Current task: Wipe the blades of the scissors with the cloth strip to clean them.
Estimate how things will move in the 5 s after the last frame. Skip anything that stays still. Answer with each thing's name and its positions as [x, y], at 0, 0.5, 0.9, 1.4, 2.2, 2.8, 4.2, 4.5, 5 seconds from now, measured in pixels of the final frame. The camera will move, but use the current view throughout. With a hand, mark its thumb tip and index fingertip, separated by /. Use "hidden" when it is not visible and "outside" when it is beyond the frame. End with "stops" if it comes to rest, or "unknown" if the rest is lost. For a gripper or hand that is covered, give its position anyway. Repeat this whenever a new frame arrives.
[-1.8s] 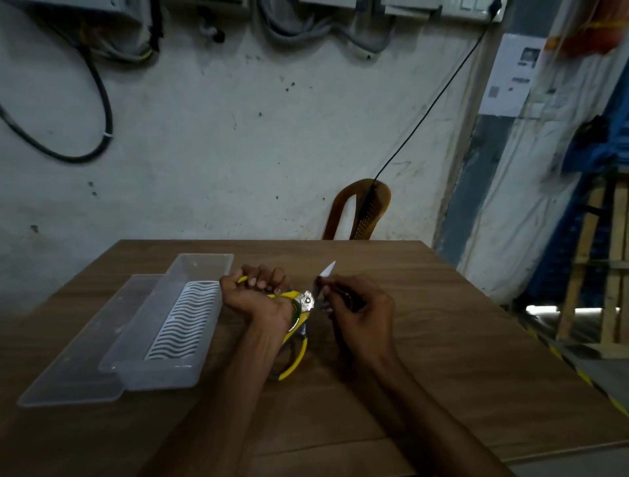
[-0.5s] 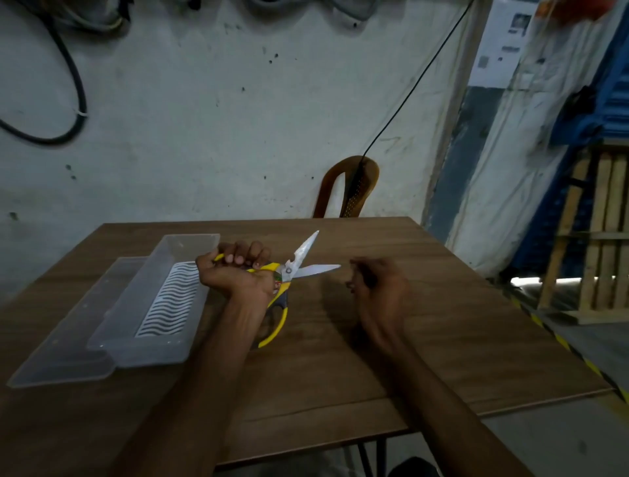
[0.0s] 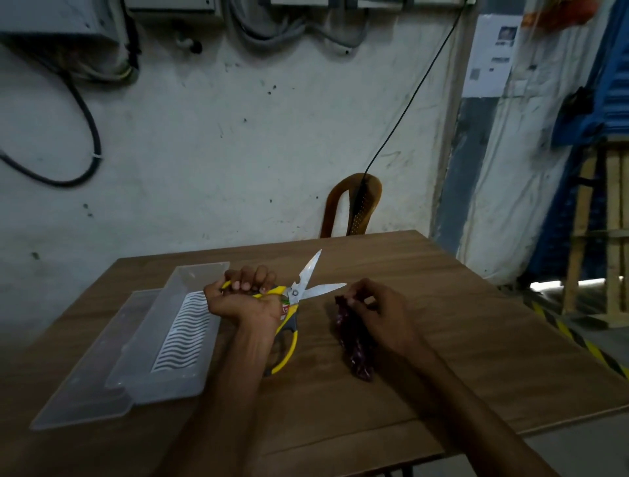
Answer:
yellow-handled scissors: [292, 298] [287, 294] [289, 307] [294, 298] [289, 271] [333, 272] [290, 287] [290, 289] [292, 299]
maroon cloth strip: [353, 336] [361, 304] [303, 293] [337, 258] [346, 356] [365, 287] [362, 285] [325, 274] [290, 279]
left hand: [230, 277]/[239, 285] [222, 273]/[233, 283] [228, 273]/[239, 284] [233, 272]/[242, 282] [234, 273]/[234, 275] [314, 276]/[309, 230] [212, 259]/[247, 270] [222, 269]/[244, 274] [220, 267]/[244, 278]
right hand: [350, 298]/[346, 295] [362, 302]/[361, 293] [314, 303]/[293, 282] [338, 254]/[324, 236] [303, 312]/[313, 317] [329, 250]/[328, 268] [366, 260]/[358, 254] [318, 271]/[313, 258] [298, 279]/[291, 265]

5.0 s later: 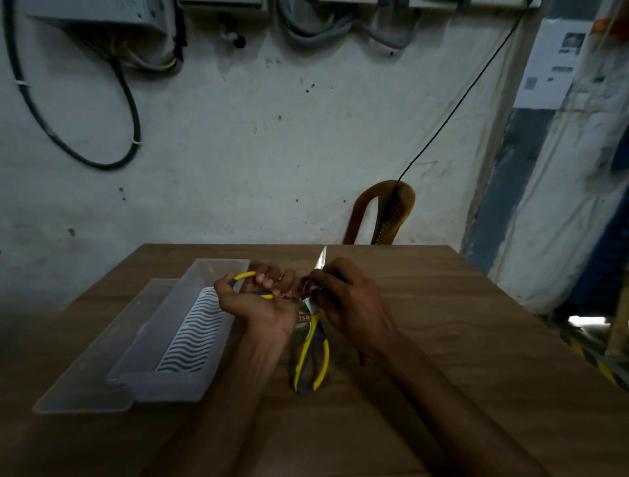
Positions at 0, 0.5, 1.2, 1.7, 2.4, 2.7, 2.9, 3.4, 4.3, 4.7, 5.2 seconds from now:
yellow-handled scissors: [312, 310] [310, 308] [311, 320] [308, 308] [309, 312] [310, 313] [308, 313] [300, 312] [304, 321] [302, 311] [309, 314]
maroon cloth strip: [312, 287] [356, 279] [322, 294] [342, 262] [327, 295] [342, 244] [319, 297] [319, 276] [312, 308] [388, 300] [358, 304]
left hand: [239, 267]/[262, 281] [238, 270]/[264, 282] [236, 274]/[260, 283] [240, 273]/[260, 283] [237, 278]/[255, 287] [242, 279]/[259, 291] [233, 279]/[251, 287] [232, 279]/[249, 289] [230, 281]/[249, 290] [228, 284]/[247, 292] [236, 279]/[255, 289]
right hand: [320, 289]/[314, 272] [353, 247]/[343, 249] [318, 291]/[312, 278] [335, 252]/[325, 243] [329, 292]/[313, 281] [337, 236]/[329, 231] [322, 295]/[311, 283] [316, 272]/[309, 262] [314, 313]/[313, 298] [385, 294]/[393, 280] [356, 301]/[356, 287]

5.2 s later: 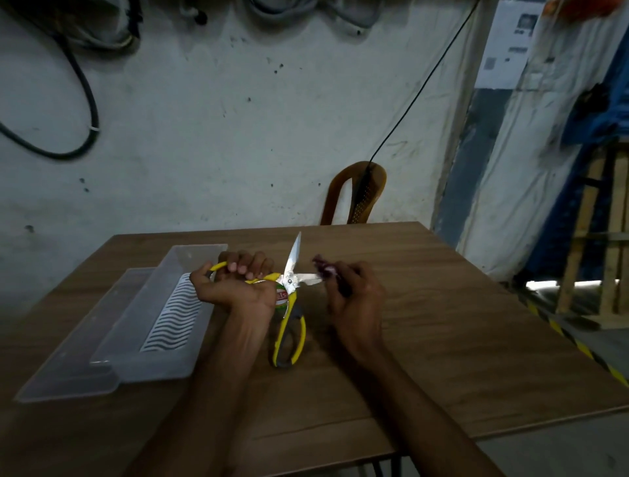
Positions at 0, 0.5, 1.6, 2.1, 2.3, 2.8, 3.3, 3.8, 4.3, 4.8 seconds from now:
yellow-handled scissors: [289, 287] [289, 287] [288, 288] [290, 287] [288, 287] [286, 292] [287, 309] [285, 292] [275, 283] [278, 279]
maroon cloth strip: [334, 276] [309, 280] [329, 280] [317, 279] [304, 277] [295, 278] [286, 283] [295, 278] [358, 302] [318, 314]
left hand: [216, 259]/[236, 267] [217, 259]/[236, 268] [217, 260]/[236, 270] [220, 258]/[240, 268] [219, 257]/[239, 268] [216, 259]/[237, 269] [219, 259]/[239, 270] [217, 260]/[236, 269] [201, 262]/[220, 268] [203, 258]/[222, 266]
right hand: [332, 274]/[332, 261] [310, 284]/[309, 269] [324, 279]/[323, 266] [317, 282]/[316, 266] [308, 282]/[306, 266] [298, 289]/[299, 277] [294, 293]/[292, 274] [299, 287]/[297, 269] [372, 265]/[356, 273] [321, 307]/[306, 306]

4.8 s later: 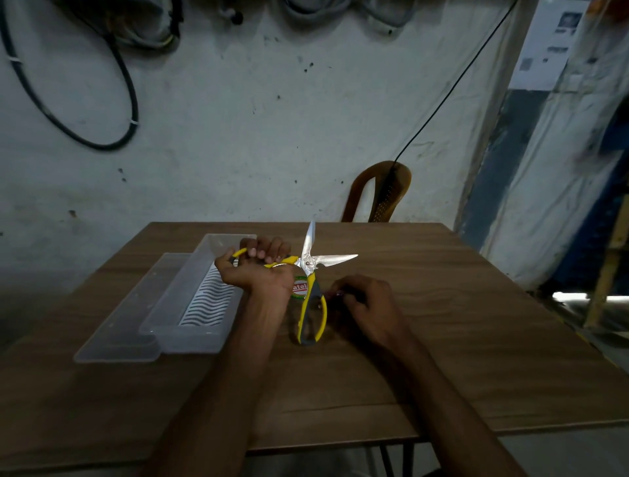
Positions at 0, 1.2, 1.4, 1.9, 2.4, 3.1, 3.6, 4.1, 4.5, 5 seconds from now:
yellow-handled scissors: [307, 269] [306, 271] [308, 270] [311, 270] [316, 276] [317, 272] [318, 272] [312, 270] [316, 274] [316, 278]
maroon cloth strip: [342, 305] [390, 328] [392, 331] [338, 303] [333, 296] [333, 285] [341, 286] [340, 287] [345, 290] [361, 289]
left hand: [239, 245]/[256, 253] [240, 244]/[256, 252] [242, 243]/[258, 252] [244, 246]/[260, 255] [254, 251]/[270, 259] [252, 249]/[270, 257] [254, 244]/[273, 254] [245, 245]/[262, 254] [252, 242]/[267, 253] [257, 237]/[272, 250]
right hand: [345, 298]/[331, 296] [389, 319]/[389, 295] [398, 308]/[398, 305] [340, 292]/[329, 283] [326, 276]/[320, 280] [343, 277]/[361, 270] [348, 276]/[352, 270] [341, 263]/[352, 264] [356, 272]/[378, 252] [361, 262]/[359, 246]

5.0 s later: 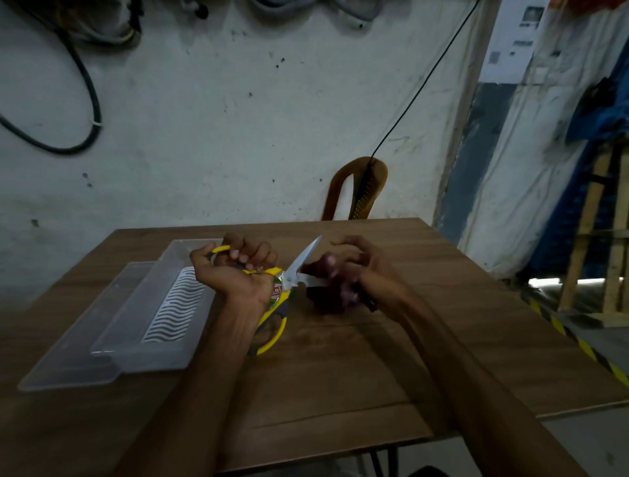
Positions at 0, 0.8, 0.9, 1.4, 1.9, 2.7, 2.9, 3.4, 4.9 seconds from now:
yellow-handled scissors: [286, 282] [284, 287] [275, 283] [275, 279] [269, 278] [277, 283] [276, 281] [273, 271] [278, 286]
maroon cloth strip: [334, 291] [313, 305] [335, 308] [292, 275] [280, 307] [314, 302] [344, 257] [331, 301] [289, 256]
left hand: [220, 242]/[237, 256] [222, 241]/[238, 256] [211, 240]/[227, 254] [208, 245]/[226, 258] [202, 249]/[219, 260] [211, 251]/[228, 262] [210, 248]/[227, 259] [201, 252]/[220, 259] [219, 241]/[236, 256]
right hand: [332, 263]/[331, 246] [312, 283]/[304, 278] [332, 285]/[324, 282] [304, 259]/[296, 245] [297, 304]/[271, 285] [309, 266]/[292, 247] [357, 218]/[348, 213] [311, 299]/[316, 302] [289, 264]/[274, 243]

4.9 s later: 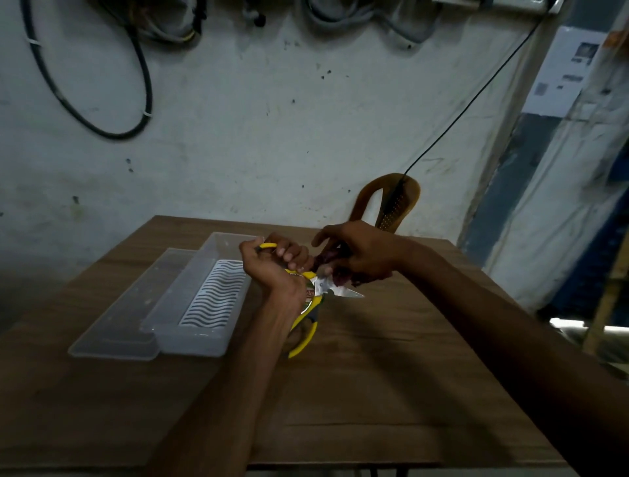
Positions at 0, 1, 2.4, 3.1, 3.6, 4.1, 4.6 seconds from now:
yellow-handled scissors: [317, 289] [318, 295] [315, 273] [321, 276] [315, 275] stops
maroon cloth strip: [336, 262] [345, 288] [358, 336] [358, 336] [352, 335] [367, 314] [373, 315]
left hand: [267, 239]/[282, 255] [273, 240]/[285, 258] [249, 247]/[266, 255] [257, 246]/[274, 255] [250, 245]/[267, 253] stops
right hand: [328, 269]/[315, 247] [324, 284]/[327, 280] [364, 258]/[368, 270] [342, 270]/[344, 272] [348, 338]/[345, 310] [386, 286]/[384, 281] [400, 282]/[387, 277]

